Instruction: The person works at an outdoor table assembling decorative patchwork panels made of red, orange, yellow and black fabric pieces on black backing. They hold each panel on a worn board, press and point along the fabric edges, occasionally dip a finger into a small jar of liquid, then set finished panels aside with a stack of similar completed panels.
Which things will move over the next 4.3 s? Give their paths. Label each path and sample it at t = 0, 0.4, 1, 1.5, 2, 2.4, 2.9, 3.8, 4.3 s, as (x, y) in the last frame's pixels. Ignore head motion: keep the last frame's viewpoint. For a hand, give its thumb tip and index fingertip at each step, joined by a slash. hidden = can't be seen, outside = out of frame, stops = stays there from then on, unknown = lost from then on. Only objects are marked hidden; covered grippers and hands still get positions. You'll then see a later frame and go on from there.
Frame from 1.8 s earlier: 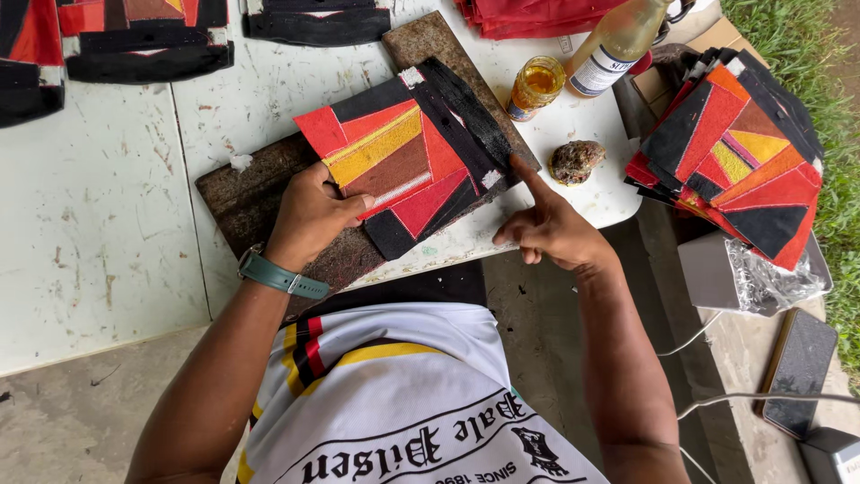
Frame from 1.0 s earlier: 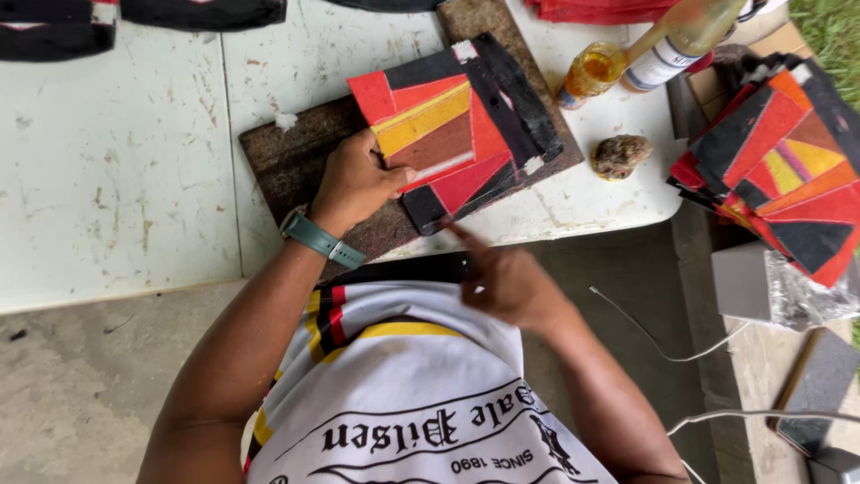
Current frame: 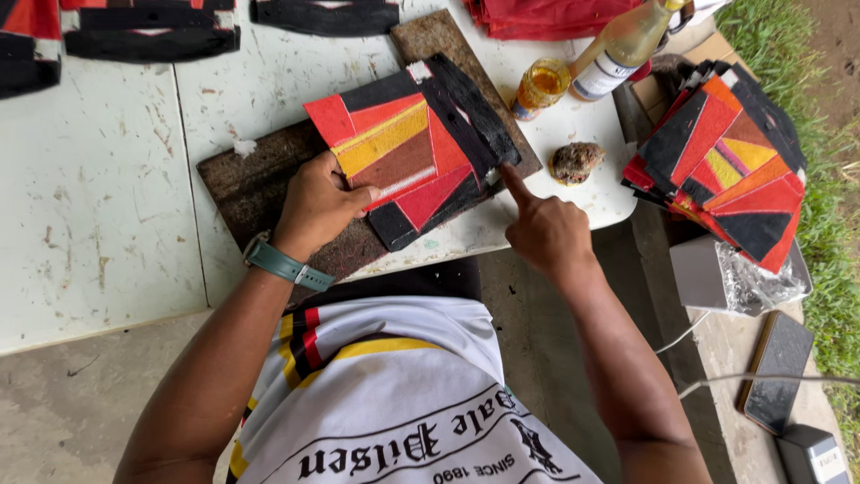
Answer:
left hand: (374, 191)/(364, 171) (376, 189)/(365, 166) (359, 165)/(303, 116) (365, 171)/(311, 91) (365, 171)/(313, 95) (369, 169)/(312, 94) (367, 167)/(304, 93) (360, 162)/(300, 98) (359, 158)/(300, 95)
right hand: (517, 232)/(504, 168) (576, 131)/(569, 80) (580, 122)/(556, 88) (494, 260)/(481, 186) (445, 285)/(427, 217) (439, 282)/(414, 226) (452, 265)/(428, 220) (563, 103)/(559, 90) (581, 109)/(594, 78)

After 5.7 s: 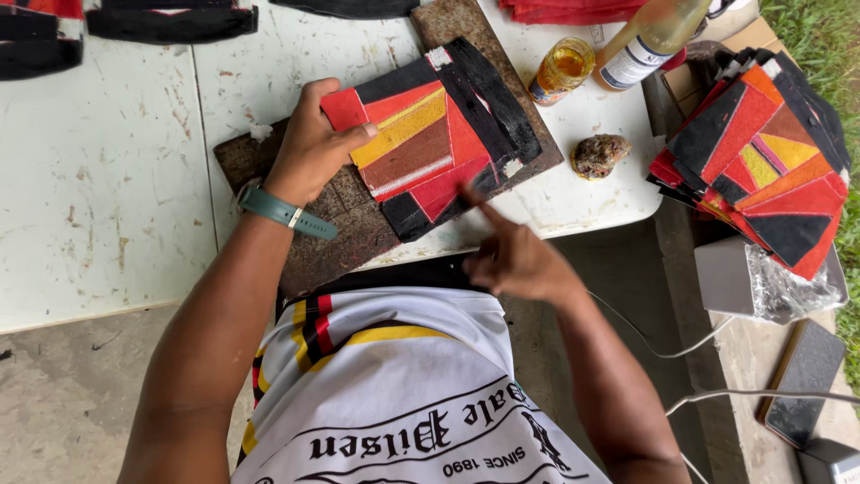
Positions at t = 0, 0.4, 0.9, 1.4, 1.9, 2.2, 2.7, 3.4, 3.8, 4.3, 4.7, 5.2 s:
patchwork panel with yellow, brown and white stripes: (433, 136) (438, 135) (440, 134) (437, 131) (417, 127) stops
left hand: (371, 129)/(337, 86) (398, 106)/(377, 65) (427, 89)/(409, 31) (434, 73)/(429, 44) (357, 124)/(354, 100) (375, 151)/(367, 134) (380, 165)/(368, 149) (383, 163)/(366, 152) (384, 164)/(366, 151) (381, 149)/(366, 141) (368, 139)/(327, 103) (371, 150)/(311, 77)
right hand: (487, 262)/(476, 176) (438, 282)/(420, 210) (459, 279)/(447, 221) (539, 219)/(532, 165) (592, 104)/(568, 64) (591, 108)/(562, 73) (532, 252)/(525, 161) (505, 249)/(499, 173) (517, 227)/(499, 162) (600, 112)/(569, 73) (620, 104)/(585, 71) (537, 229)/(524, 153)

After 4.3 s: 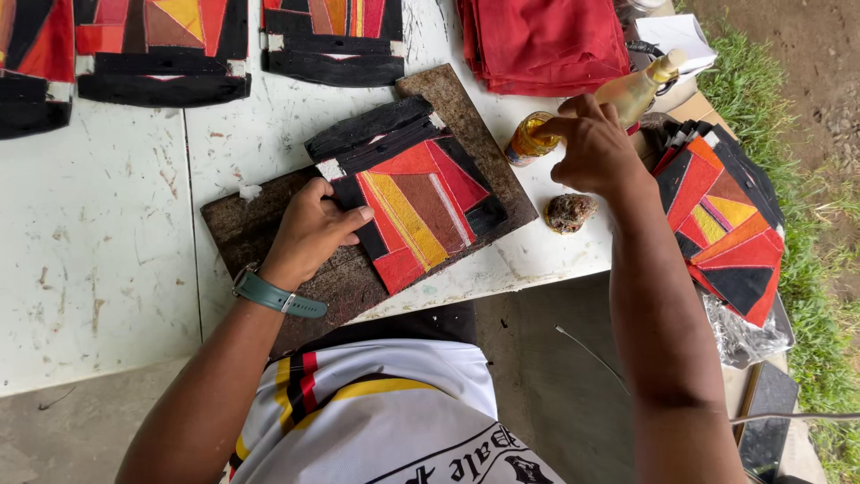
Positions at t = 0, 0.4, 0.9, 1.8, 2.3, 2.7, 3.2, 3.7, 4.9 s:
patchwork panel with yellow, brown and white stripes: (407, 192) (407, 194) (406, 192) (402, 190) (409, 187) (408, 186) (412, 184) (412, 179) (425, 195)
left hand: (367, 208)/(352, 200) (355, 199)/(315, 163) (357, 208)/(301, 141) (345, 169)/(293, 114) (348, 138)/(325, 100) (377, 150)/(362, 96) (394, 145)/(375, 88) (396, 142)/(394, 92) (383, 234)/(365, 205)
right hand: (568, 173)/(539, 138) (585, 169)/(554, 139) (516, 284)/(502, 212) (497, 287)/(490, 216) (445, 333)/(434, 252) (419, 331)/(403, 271) (434, 333)/(404, 282) (460, 319)/(435, 260) (582, 180)/(556, 143)

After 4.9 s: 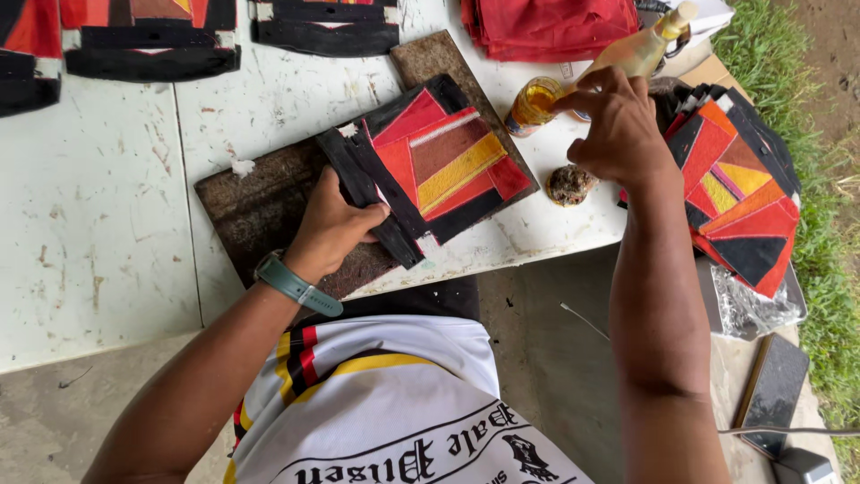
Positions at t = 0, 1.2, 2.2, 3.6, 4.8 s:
left hand: (381, 208)/(362, 179) (375, 204)/(348, 172) (378, 204)/(350, 174) (375, 200)/(349, 173) (363, 197)/(327, 161)
right hand: (585, 149)/(559, 111) (506, 271)/(492, 191) (537, 229)/(511, 184) (523, 239)/(526, 173) (436, 311)/(421, 242)

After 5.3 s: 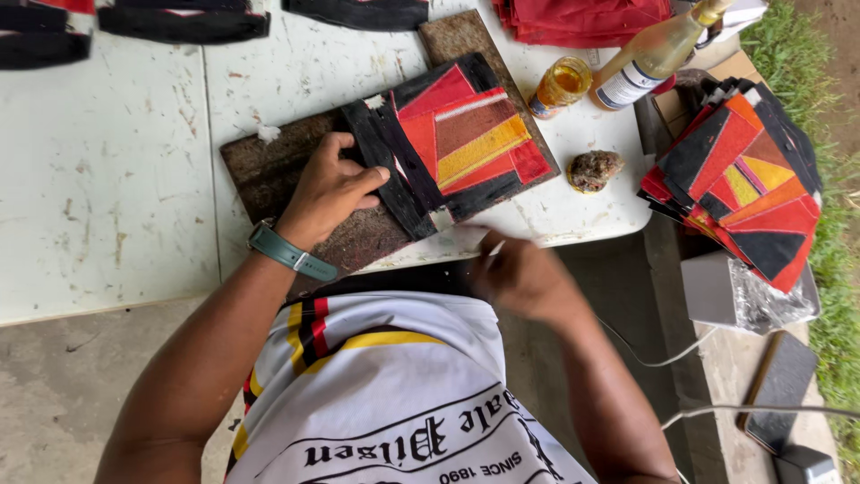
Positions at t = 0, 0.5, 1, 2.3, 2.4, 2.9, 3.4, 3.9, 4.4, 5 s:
patchwork panel with yellow, brown and white stripes: (445, 142) (439, 145) (450, 141) (402, 172) (395, 173) (314, 72) outside outside stops
patchwork panel with yellow triangle and purple stripe: (743, 180) (743, 180) (743, 180) (743, 180) (743, 180) (743, 180) (743, 180) (743, 180) (792, 173) outside
left hand: (383, 171)/(354, 140) (379, 175)/(351, 142) (397, 147)/(393, 131) (347, 186)/(336, 144) (336, 190)/(324, 158) (279, 140)/(243, 99) outside outside (408, 135)/(389, 103) (614, 315)/(665, 271)
right hand: (473, 274)/(474, 253) (554, 177)/(534, 152) (549, 216)/(523, 185) (552, 236)/(553, 190) (543, 230)/(539, 193) (535, 251)/(527, 223) (499, 257)/(493, 228) (514, 258)/(511, 232) (693, 212)/(759, 144) outside

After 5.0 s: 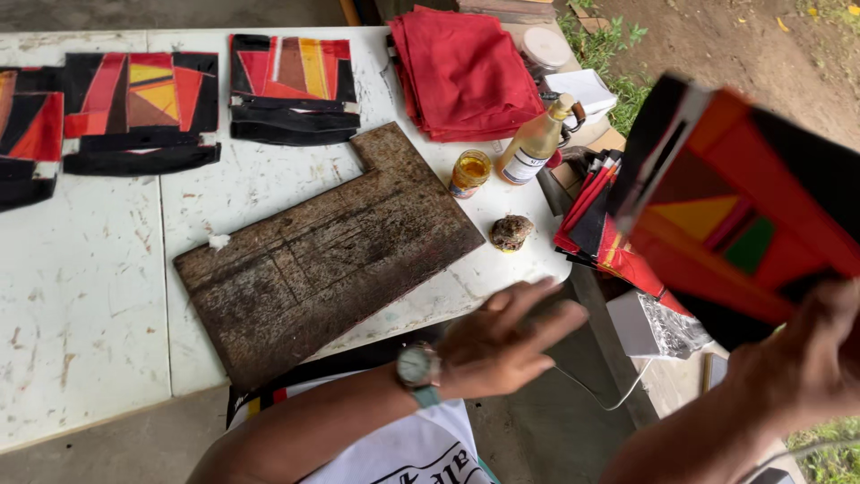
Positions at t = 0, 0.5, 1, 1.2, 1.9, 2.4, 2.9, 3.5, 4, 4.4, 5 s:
patchwork panel with yellow triangle and purple stripe: (746, 215) (357, 221) (372, 215) (373, 219) (374, 216) (370, 219) (374, 218) stops
left hand: (550, 361)/(575, 313) (331, 259)/(321, 267) (353, 251)/(348, 227) (357, 251)/(353, 234) (350, 248)/(341, 221) (352, 248)/(343, 222) (352, 252)/(345, 218) (357, 253)/(353, 231) (355, 251)/(349, 222) (353, 252)/(344, 233) (352, 252)/(343, 236)
right hand: (806, 303)/outside (543, 208)/(582, 157) (474, 205)/(473, 171) (477, 212)/(473, 180) (469, 308)/(460, 239) (406, 353)/(402, 312) (510, 238)/(531, 173) (505, 197)/(471, 182) (514, 293)/(490, 211) (477, 324)/(461, 256) (398, 376)/(367, 302)

